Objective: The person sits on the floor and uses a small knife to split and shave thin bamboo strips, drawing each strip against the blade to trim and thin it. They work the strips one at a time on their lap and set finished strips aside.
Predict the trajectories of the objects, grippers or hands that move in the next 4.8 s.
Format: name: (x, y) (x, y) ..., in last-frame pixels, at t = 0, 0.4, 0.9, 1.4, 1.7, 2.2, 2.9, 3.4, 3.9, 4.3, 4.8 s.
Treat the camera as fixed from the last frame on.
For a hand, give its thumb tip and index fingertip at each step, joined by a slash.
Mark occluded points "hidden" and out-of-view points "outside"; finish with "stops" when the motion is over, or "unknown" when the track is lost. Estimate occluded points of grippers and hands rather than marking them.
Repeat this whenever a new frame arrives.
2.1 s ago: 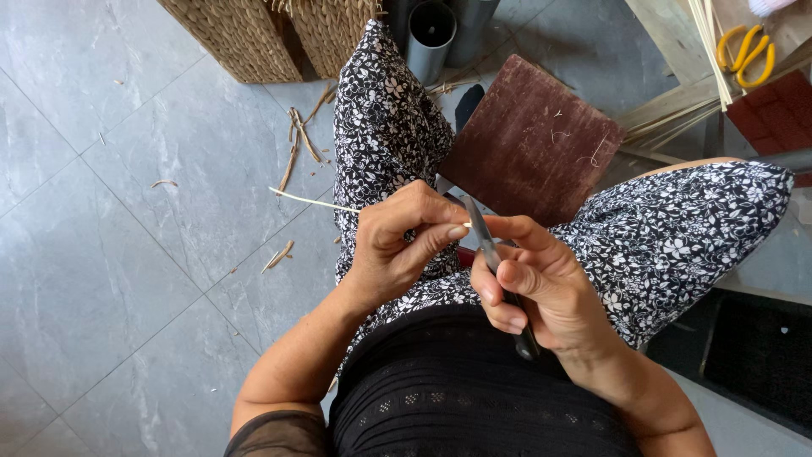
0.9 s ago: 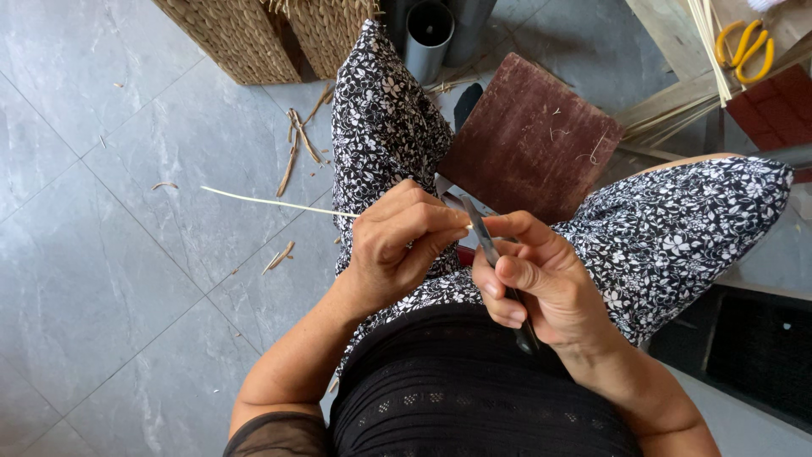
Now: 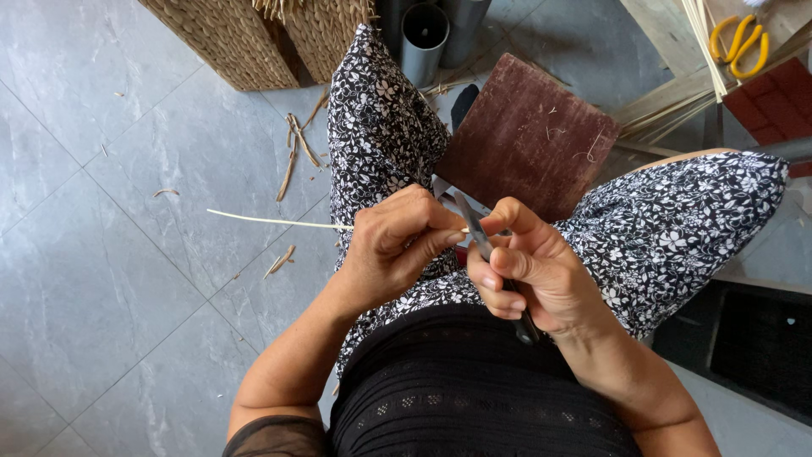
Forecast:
small black-handled knife: (491, 259) (491, 249) (489, 251) (482, 234) (495, 235) (507, 228) (760, 259) (461, 215) (536, 153) (583, 136) (535, 142)
thin bamboo strip: (337, 226) (321, 242) (329, 239) (311, 237) (333, 236) (332, 224) (656, 132) (526, 96) (537, 117) (544, 143) (492, 157)
left hand: (465, 238)/(453, 235) (462, 229)/(456, 223) (466, 236)/(461, 232) (460, 227)/(458, 221) (451, 228)/(452, 223) (436, 222)/(437, 217) (459, 249)/(449, 236) (469, 239)/(474, 249) (423, 274)/(398, 281) (402, 286)/(397, 285) (461, 207)/(459, 228)
right hand: (508, 251)/(489, 232) (505, 245)/(480, 211) (506, 243)/(487, 227) (501, 225)/(486, 217) (514, 232)/(489, 215) (529, 219)/(503, 205) (751, 286)/(724, 275) (467, 231)/(480, 210) (509, 149)/(566, 83) (558, 126)/(634, 72) (513, 143)/(569, 77)

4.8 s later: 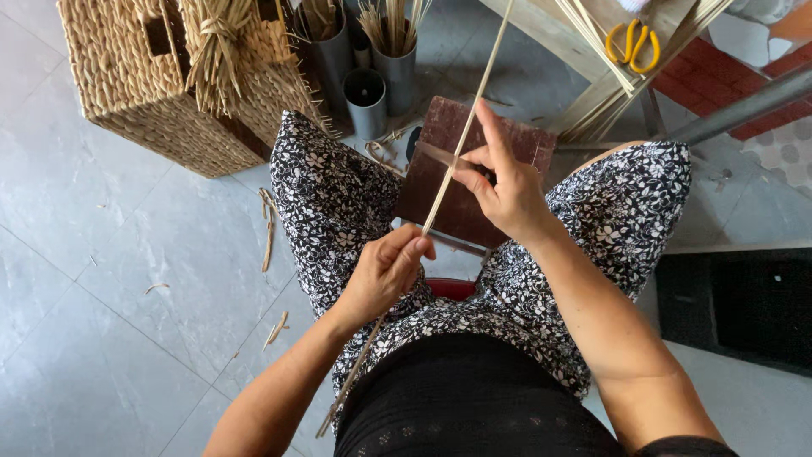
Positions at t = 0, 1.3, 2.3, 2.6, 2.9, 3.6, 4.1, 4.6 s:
small black-handled knife: (477, 169) (471, 170) (541, 123) (535, 148) (497, 133) (502, 199) (484, 263) (484, 263)
thin bamboo strip: (441, 190) (437, 194) (358, 162) (282, 157) (205, 195) (356, 240) (331, 279) (330, 269)
thin bamboo strip: hidden hidden (504, 153) (510, 143) (521, 133) stops
left hand: (425, 242)/(430, 261) (438, 213)/(444, 216) (360, 186)/(364, 172) (296, 188)/(295, 171) (221, 197)/(218, 192) (393, 254)/(394, 234) (416, 239)/(423, 221) (427, 248)/(431, 236)
right hand: (459, 173)/(488, 107) (445, 167)/(442, 174) (531, 92)/(522, 94) (532, 90)/(533, 96) (482, 113)/(465, 119) (467, 207)/(465, 209) (494, 236)/(445, 241) (508, 264)/(470, 224)

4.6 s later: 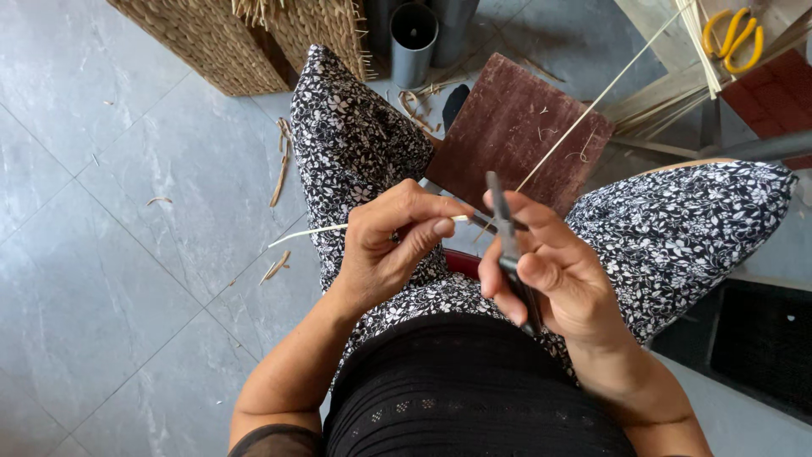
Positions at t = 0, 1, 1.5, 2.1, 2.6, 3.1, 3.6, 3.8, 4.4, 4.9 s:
small black-handled knife: (510, 254) (485, 266) (486, 269) (487, 268) (483, 266) (480, 265) (477, 262) (474, 260) (471, 254) (468, 247)
thin bamboo strip: (345, 226) (338, 220) (338, 215) (341, 214) (339, 213) (336, 213) (333, 214) stops
left hand: (452, 225)/(460, 213) (445, 234)/(445, 226) (445, 236)/(445, 229) (449, 240)/(446, 232) (446, 239)/(441, 235) (444, 238)/(435, 237) (442, 237)/(433, 236) (441, 235)/(434, 233) (440, 230)/(435, 228) (440, 227)/(433, 226)
right hand: (537, 261)/(505, 208) (509, 259)/(468, 224) (509, 264)/(468, 231) (507, 264)/(472, 231) (503, 262)/(467, 234) (498, 261)/(468, 233) (492, 258)/(465, 234) (491, 256)/(463, 230) (485, 244)/(459, 228) (482, 239)/(460, 225)

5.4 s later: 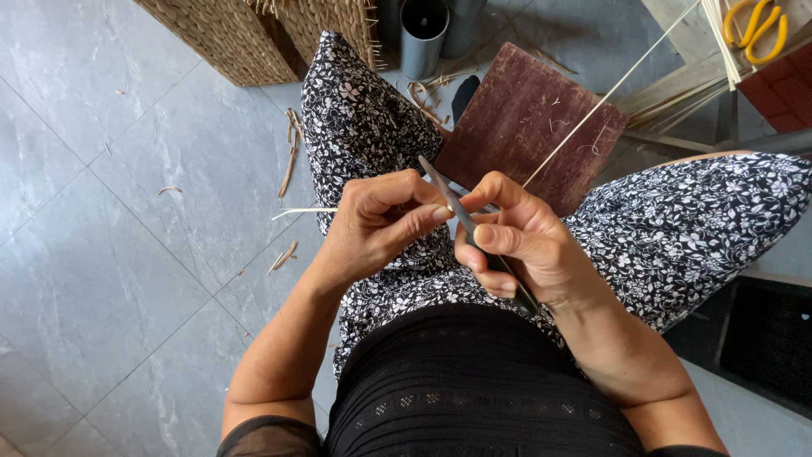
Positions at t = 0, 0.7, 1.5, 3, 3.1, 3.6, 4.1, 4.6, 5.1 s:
small black-handled knife: (473, 234) (486, 246) (488, 236) (568, 174) (544, 183) (470, 230) (510, 254) (499, 264) (498, 269)
thin bamboo strip: (336, 211) (339, 217) (346, 215) (392, 174) (426, 182) (360, 234) (341, 211) (350, 204) (341, 197)
left hand: (445, 214)/(439, 213) (456, 229)/(447, 228) (461, 223)/(453, 217) (263, 180)/(272, 188) (299, 200)/(314, 214) (474, 202)/(479, 177) (454, 222)/(459, 208) (459, 225)/(459, 215) (456, 229)/(455, 217)
right hand: (486, 226)/(467, 212) (502, 240)/(475, 224) (504, 229)/(484, 217) (536, 167)/(524, 160) (511, 181)/(497, 178) (433, 222)/(442, 220) (531, 245)/(486, 196) (517, 247)/(476, 213) (517, 253)/(473, 218)

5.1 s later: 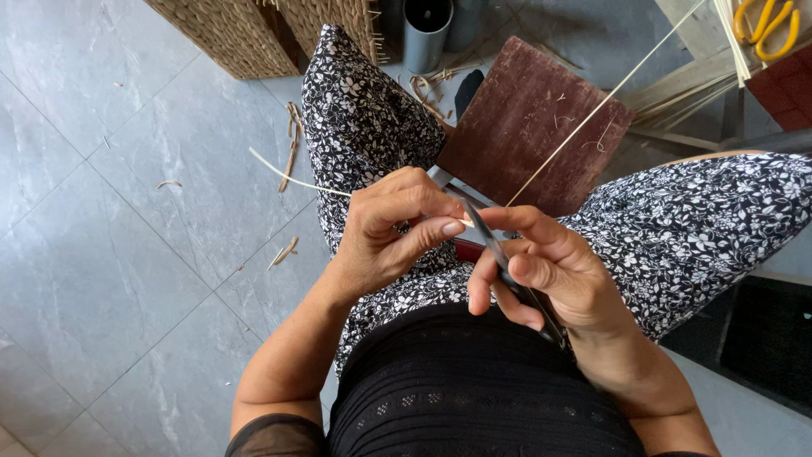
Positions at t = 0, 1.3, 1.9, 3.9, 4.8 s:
thin bamboo strip: (346, 194) (340, 185) (334, 186) (311, 208) (311, 303)
left hand: (463, 227)/(462, 214) (469, 251)/(461, 246) (468, 256)/(458, 254) (442, 403)/(451, 420) (456, 410)/(458, 401)
right hand: (525, 252)/(480, 216) (526, 272)/(486, 246) (516, 271)/(484, 253) unknown

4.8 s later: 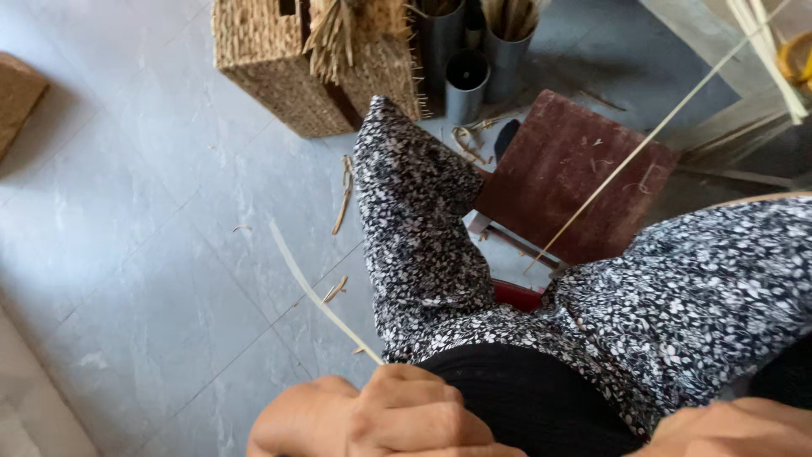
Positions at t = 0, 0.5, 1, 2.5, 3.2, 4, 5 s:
small black-handled knife: hidden (717, 318) (633, 420) (602, 298) (619, 282) (614, 246) (620, 229)
thin bamboo strip: (349, 333) (497, 370) (521, 362) (529, 266) (548, 226) (568, 193) (576, 170)
left hand: (484, 450)/(487, 441) (495, 385)/(484, 359) (517, 369)/(505, 344) (508, 267)/(501, 261) (518, 228)/(510, 225) (531, 195)/(522, 194) (545, 171)/(536, 169)
right hand: outside (750, 329)/(718, 322) (665, 445)/(607, 349) (619, 296)/(574, 258) (604, 256)/(567, 220) (612, 224)/(580, 185) (623, 206)/(598, 168)

